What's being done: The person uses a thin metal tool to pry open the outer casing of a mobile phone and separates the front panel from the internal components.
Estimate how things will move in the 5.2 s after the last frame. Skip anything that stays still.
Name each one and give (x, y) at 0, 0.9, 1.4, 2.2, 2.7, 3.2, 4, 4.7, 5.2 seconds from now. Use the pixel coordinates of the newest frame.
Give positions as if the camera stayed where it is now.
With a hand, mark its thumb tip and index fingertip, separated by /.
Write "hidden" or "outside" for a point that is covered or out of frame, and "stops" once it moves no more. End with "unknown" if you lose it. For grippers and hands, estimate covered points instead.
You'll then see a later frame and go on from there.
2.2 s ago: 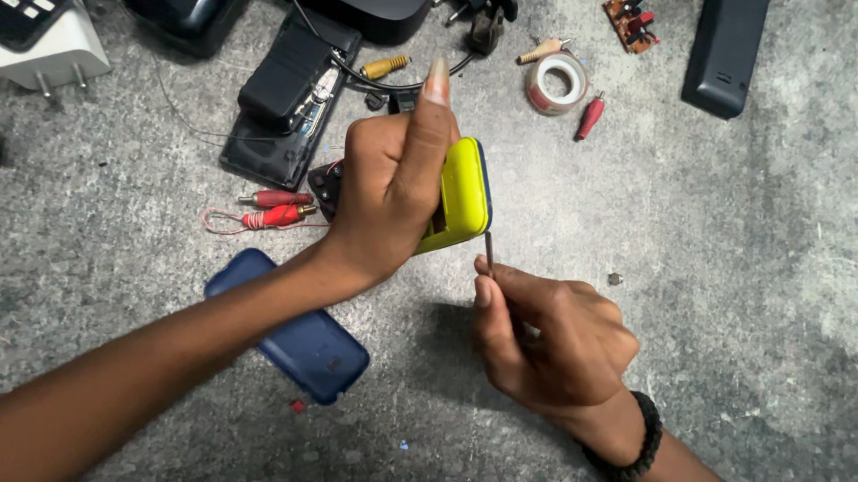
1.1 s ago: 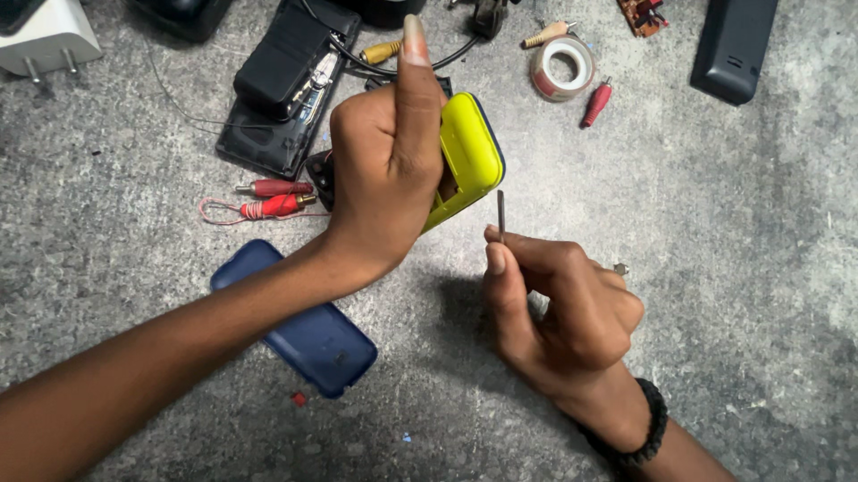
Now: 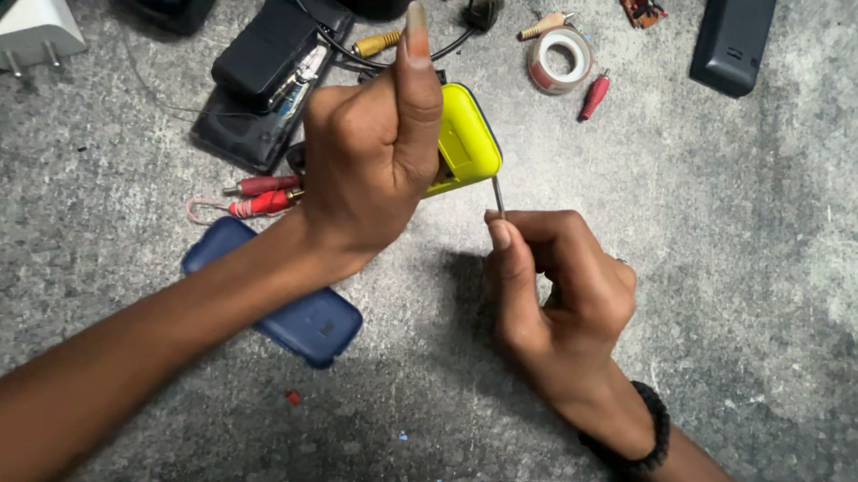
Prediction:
yellow and blue mobile phone: (456, 138) (475, 166) (460, 174) (454, 186) (461, 180) (443, 170) (462, 160) (485, 177) (478, 175)
thin screwdriver with green handle: (501, 217) (537, 238) (506, 236) (501, 222) (510, 219) (516, 210) (521, 192) (526, 176) (547, 187)
left hand: (421, 69)/(436, 91) (532, 182)/(456, 152) (461, 135)/(446, 158) (447, 132)/(441, 164) (454, 140)/(445, 150) (467, 156)/(440, 154) (520, 162)/(453, 143) (523, 199)/(492, 153) (524, 206)/(499, 144)
right hand: (502, 224)/(503, 227) (515, 204)/(507, 199) (490, 221)/(495, 200) (502, 218)/(505, 211) (510, 218)/(516, 218) (524, 222)/(534, 211) (521, 230)/(524, 180) (544, 207)/(546, 157) (548, 184)/(556, 170)

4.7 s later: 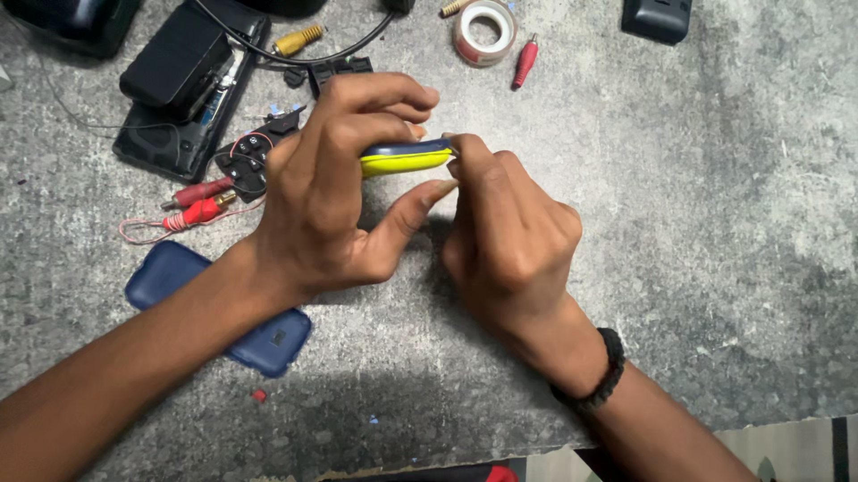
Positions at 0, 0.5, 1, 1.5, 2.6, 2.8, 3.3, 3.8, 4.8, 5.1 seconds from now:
yellow and blue mobile phone: (399, 158) (389, 158) (369, 140) (395, 161) (423, 168) (411, 142) (410, 183) (322, 66) (337, 122) (336, 123)
thin screwdriver with green handle: (454, 151) (469, 160) (594, 188) (479, 179) (482, 174) (477, 156) (533, 76) (474, 138) (408, 201) (410, 193)
left hand: (448, 176)/(396, 133) (448, 183)/(396, 122) (435, 153)/(378, 111) (430, 155)/(395, 130) (447, 161)/(405, 148) (434, 148)/(390, 133) (432, 154)/(376, 152) (280, 18)/outside (290, 24)/(316, 42) (300, 31)/(325, 43)
right hand: (483, 181)/(466, 129) (472, 157)/(473, 141) (567, 108)/(583, 140) (491, 176)/(493, 174) (503, 170)/(523, 207) (511, 157)/(507, 170) (539, 94)/(542, 114) (476, 138)/(483, 141) (413, 212)/(406, 182) (420, 212)/(411, 179)

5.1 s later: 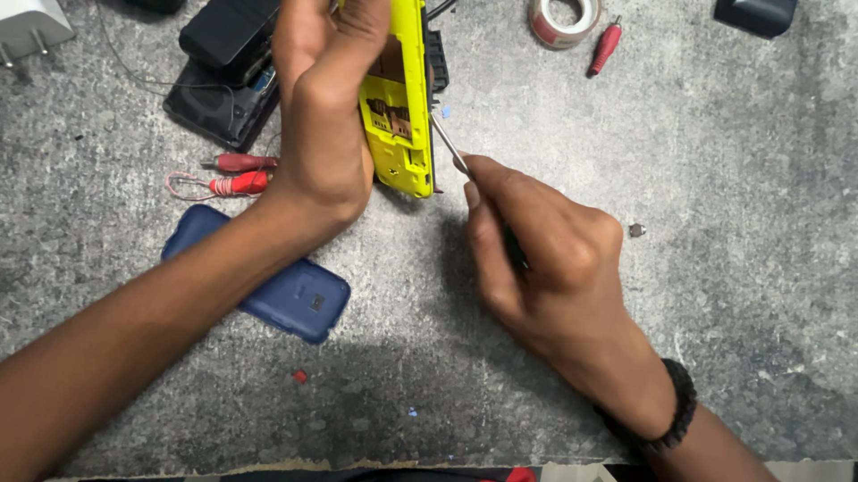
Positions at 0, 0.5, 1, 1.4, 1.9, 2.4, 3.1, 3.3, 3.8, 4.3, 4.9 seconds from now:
yellow and blue mobile phone: (398, 96) (411, 104) (414, 113) (396, 53) (410, 75) (419, 79) (431, 45) (443, 61) (430, 59) (420, 69) (431, 62)
thin screwdriver with green handle: (469, 177) (452, 170) (447, 183) (350, 279) (477, 183) (471, 178) (480, 166) (484, 171) (500, 125) (517, 76) (526, 110)
left hand: outside/(394, 8) (427, 4)/(419, 34) (420, 23)/(418, 29) outside outside/(395, 15) outside/(403, 19) (492, 40)/(457, 43) (520, 43)/(479, 32) (483, 26)/(437, 63) outside outside
right hand: (477, 197)/(472, 162) (485, 237)/(474, 168) (488, 259)/(479, 191) (387, 322)/(367, 275) (475, 193)/(468, 146) (477, 197)/(470, 142) (521, 225)/(489, 157) (529, 231)/(499, 169) (470, 193)/(475, 143) (509, 81)/(524, 83) (447, 142)/(487, 109)

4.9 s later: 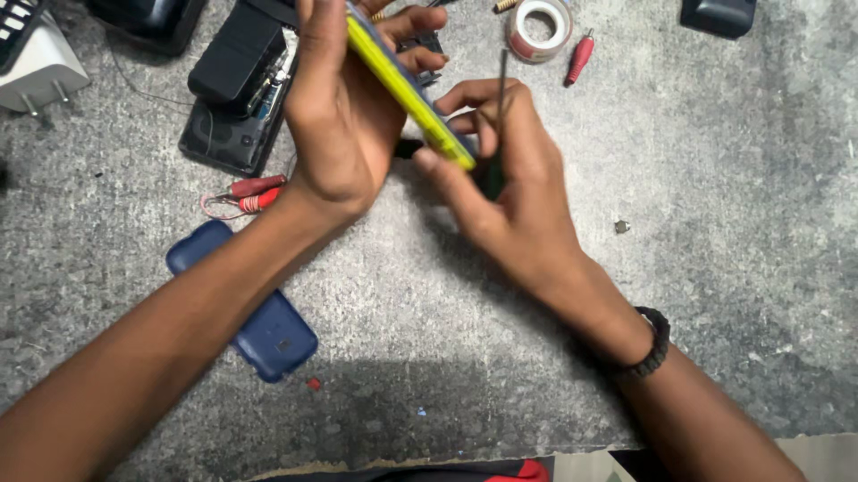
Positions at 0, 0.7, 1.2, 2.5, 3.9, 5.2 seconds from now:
yellow and blue mobile phone: (409, 91) (412, 46) (418, 12) (436, 37) (436, 45) (418, 42)
thin screwdriver with green handle: (499, 127) hidden hidden hidden (515, 131) (515, 101)
right hand: (430, 160)/(464, 129) (465, 66)/(474, 42) (488, 51)/(511, 20) (490, 84)/(519, 80) (486, 82)/(512, 86) (469, 87)/(507, 94)

